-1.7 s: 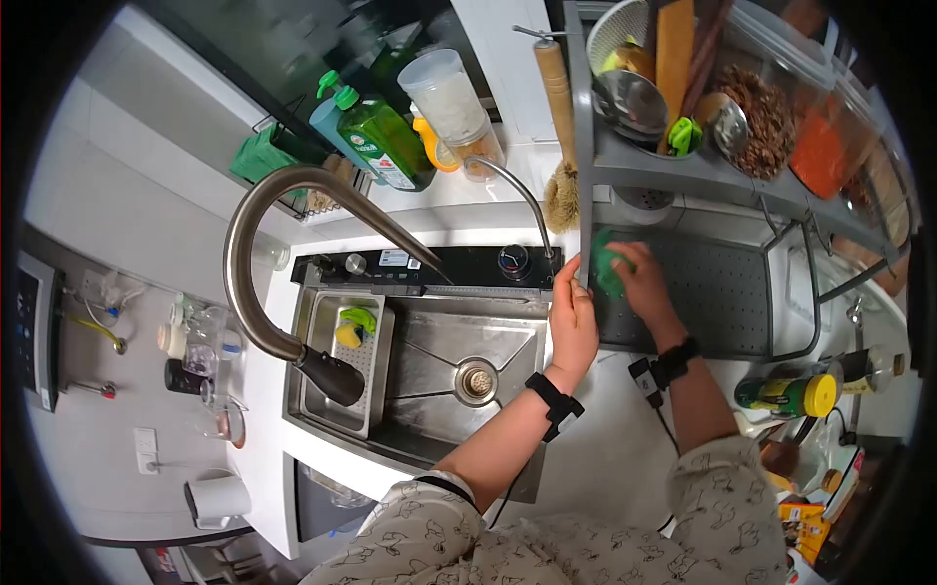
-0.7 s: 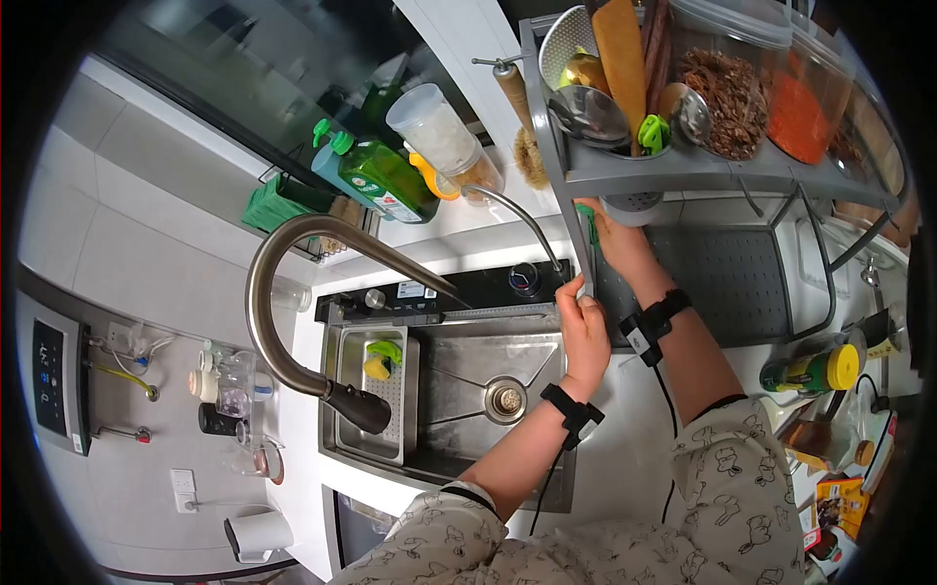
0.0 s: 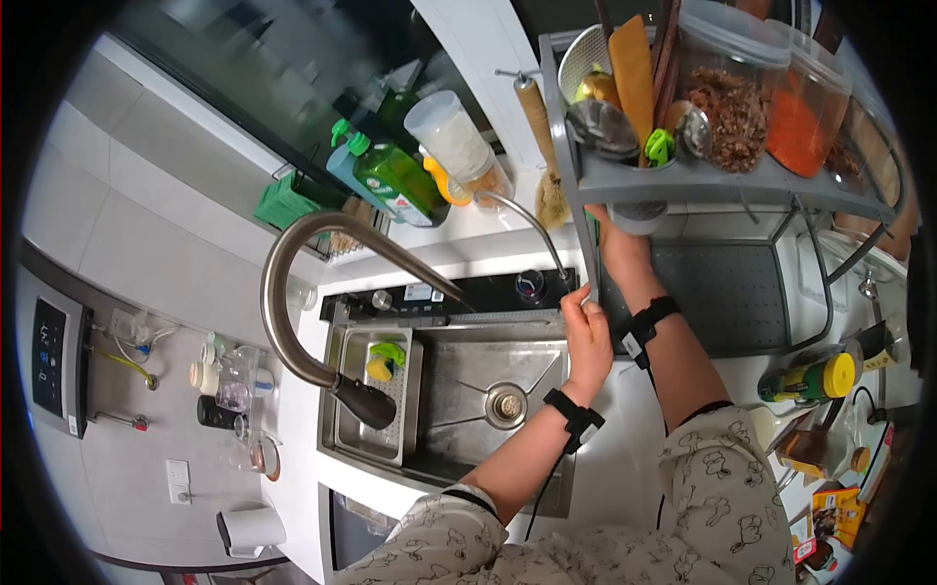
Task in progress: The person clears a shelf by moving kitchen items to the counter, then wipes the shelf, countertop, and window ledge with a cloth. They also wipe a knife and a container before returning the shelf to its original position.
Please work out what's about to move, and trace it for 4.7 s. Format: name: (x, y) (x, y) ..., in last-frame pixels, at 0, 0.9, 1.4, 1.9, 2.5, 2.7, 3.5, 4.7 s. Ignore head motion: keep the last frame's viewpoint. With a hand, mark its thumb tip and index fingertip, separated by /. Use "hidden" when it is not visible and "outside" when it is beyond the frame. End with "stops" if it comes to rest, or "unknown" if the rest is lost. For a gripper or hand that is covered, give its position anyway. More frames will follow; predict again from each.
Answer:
green cleaning cloth: hidden (600, 322) (593, 341) (623, 361) hidden hidden (770, 215) (710, 215)
left hand: (590, 303)/(586, 290) (607, 340)/(600, 338) (605, 345)/(604, 339) (605, 364)/(600, 336) (601, 300)/(578, 268) (601, 300)/(580, 268) (601, 302)/(578, 270) (600, 303)/(581, 283)
right hand: (601, 210)/(598, 196) (612, 312)/(591, 300) (608, 332)/(586, 324) (631, 365)/(614, 353) (805, 259)/(806, 259) (803, 252)/(805, 250) (778, 208)/(781, 210) (725, 214)/(715, 191)

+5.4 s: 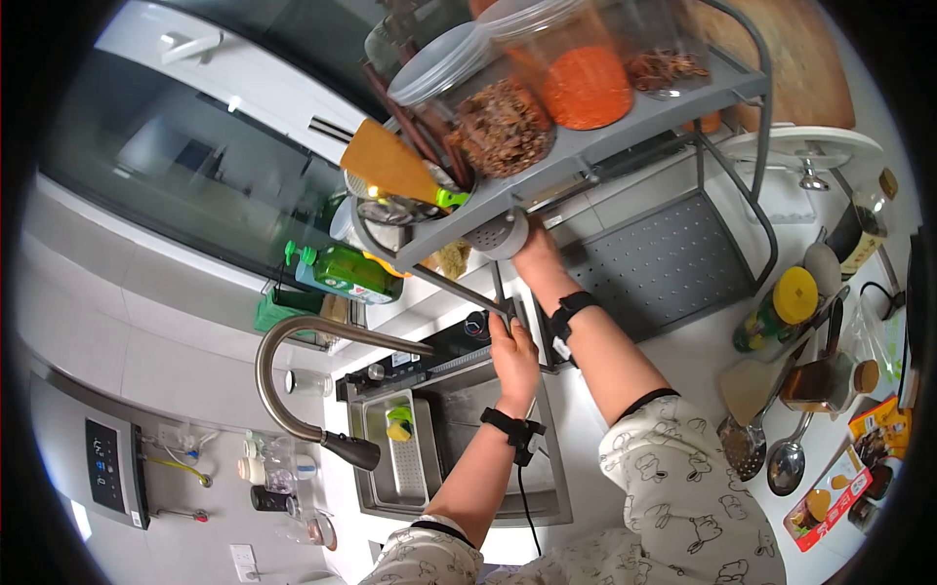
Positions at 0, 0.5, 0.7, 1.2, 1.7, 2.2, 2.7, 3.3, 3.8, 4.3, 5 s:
green cleaning cloth: (619, 184) (632, 173) (661, 151) (539, 222) (587, 204) (552, 221) (552, 220) (556, 221) (554, 228) (573, 295) (573, 295)
right hand: (513, 230)/(514, 218) (651, 167)/(644, 150) (667, 145)/(664, 134) (531, 206)/(525, 191) (607, 166)/(598, 156) (557, 196)/(553, 172) (579, 172)/(575, 153) (587, 170)/(579, 158) (580, 185)/(575, 171) (583, 169)/(571, 163) (621, 151)/(608, 141)

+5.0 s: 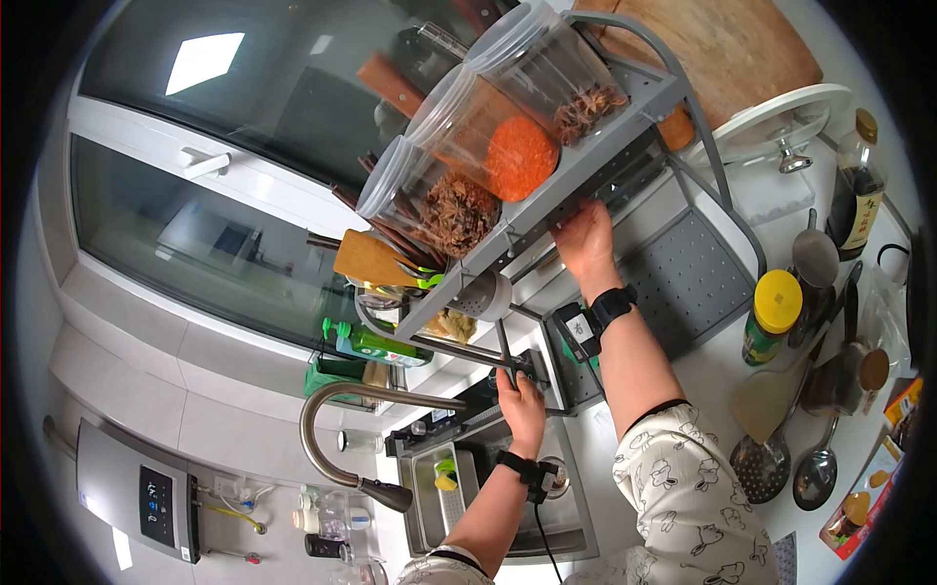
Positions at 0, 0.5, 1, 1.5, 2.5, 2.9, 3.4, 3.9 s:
green cleaning cloth: (568, 348) (568, 348) (596, 324) (609, 316) (598, 310) (642, 195) (684, 212) (688, 227)
right hand: (586, 197)/(572, 191) (597, 197)/(578, 189) (573, 339)/(566, 326) (621, 301)/(635, 289) (624, 299)/(613, 284) (662, 170)/(663, 156) (694, 219)/(697, 210) (716, 207)/(714, 199)

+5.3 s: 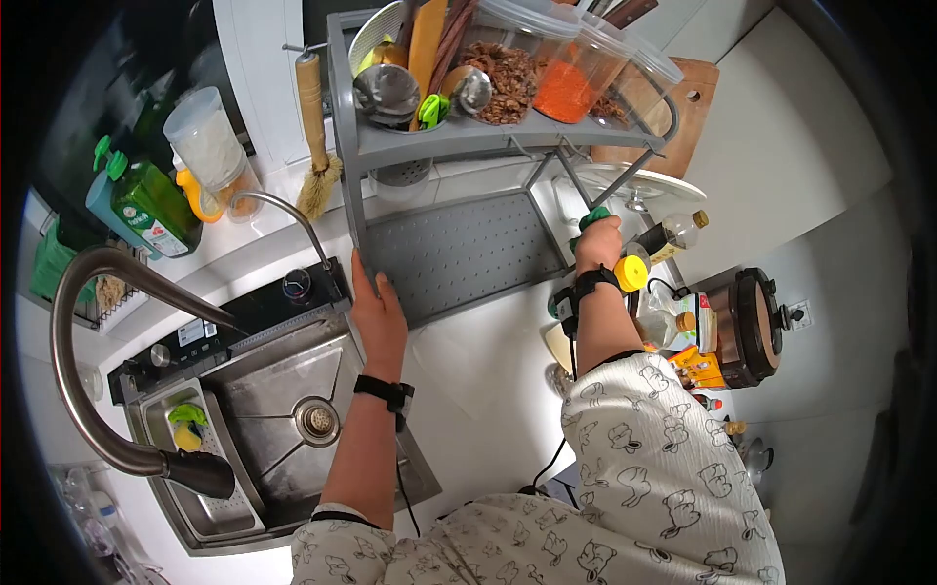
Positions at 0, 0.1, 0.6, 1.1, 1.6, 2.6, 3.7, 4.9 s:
green cleaning cloth: (591, 222) (591, 225) (595, 229) (590, 237) (569, 256) (616, 226) (630, 181) (688, 119)
right hand: (599, 226)/(605, 225) (601, 228)/(608, 229) (598, 235)/(610, 234) (593, 241)/(600, 240) (576, 249)/(575, 255) (581, 218)/(589, 211) (646, 174)/(661, 166) (700, 108)/(708, 98)

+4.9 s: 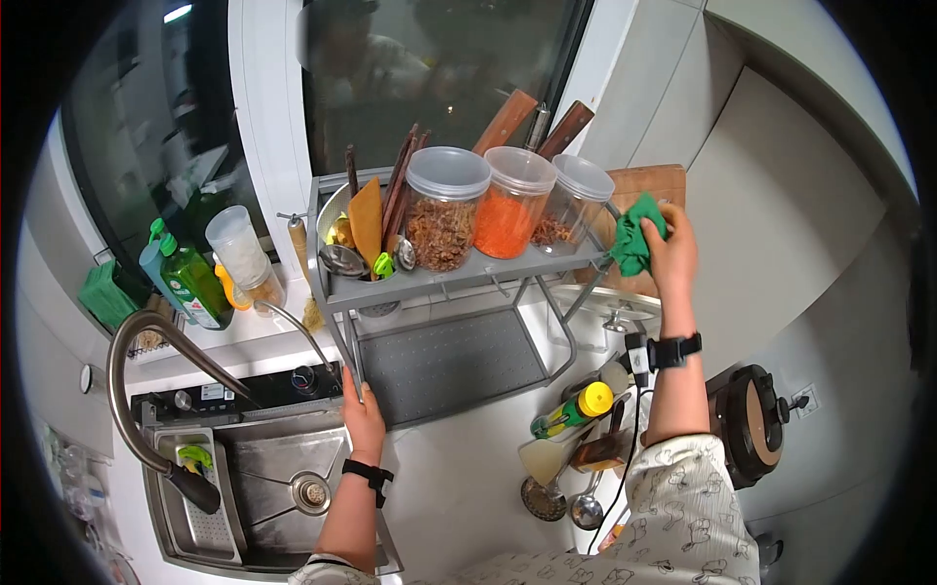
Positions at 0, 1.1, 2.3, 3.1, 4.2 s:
green cleaning cloth: (637, 235) (301, 336) (306, 417) (304, 262) (322, 353)
left hand: (365, 386)/(347, 369) (365, 389)/(342, 367) (295, 422)/(301, 392) (301, 277)/(305, 266) (317, 367)/(313, 352)
right hand: (648, 222)/(657, 208) (294, 292)/(280, 267) (318, 423)/(293, 389) (379, 324)/(368, 287) (431, 342)/(411, 317)

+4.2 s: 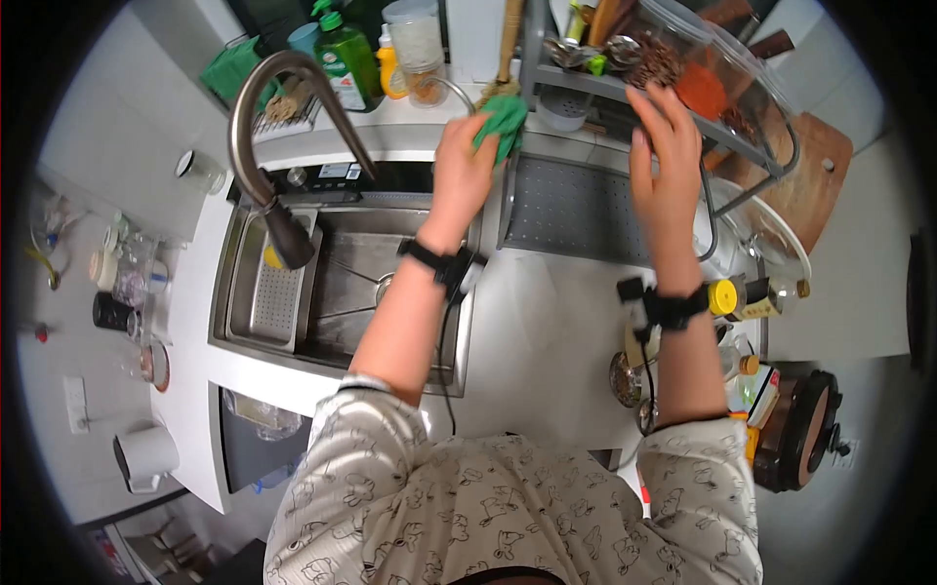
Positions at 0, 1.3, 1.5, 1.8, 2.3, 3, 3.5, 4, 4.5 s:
green cleaning cloth: (502, 124) (535, 181) (527, 223) (619, 246) (544, 219) (630, 192) (539, 216) (603, 232) (602, 227)
left hand: (492, 135)/(491, 121) (516, 171)/(507, 156) (514, 172)/(506, 156) (516, 172)/(509, 156) (515, 172)/(508, 158) (515, 174)/(508, 156) (514, 177)/(506, 163) (514, 174)/(509, 160) (520, 196)/(499, 179)
right hand: (642, 132)/(637, 97) (531, 194)/(521, 184) (528, 237)/(522, 237) (625, 243)/(623, 241) (525, 239)/(519, 233) (614, 193)/(619, 188) (524, 234)/(513, 233) (599, 249)/(595, 247) (610, 235)/(607, 210)

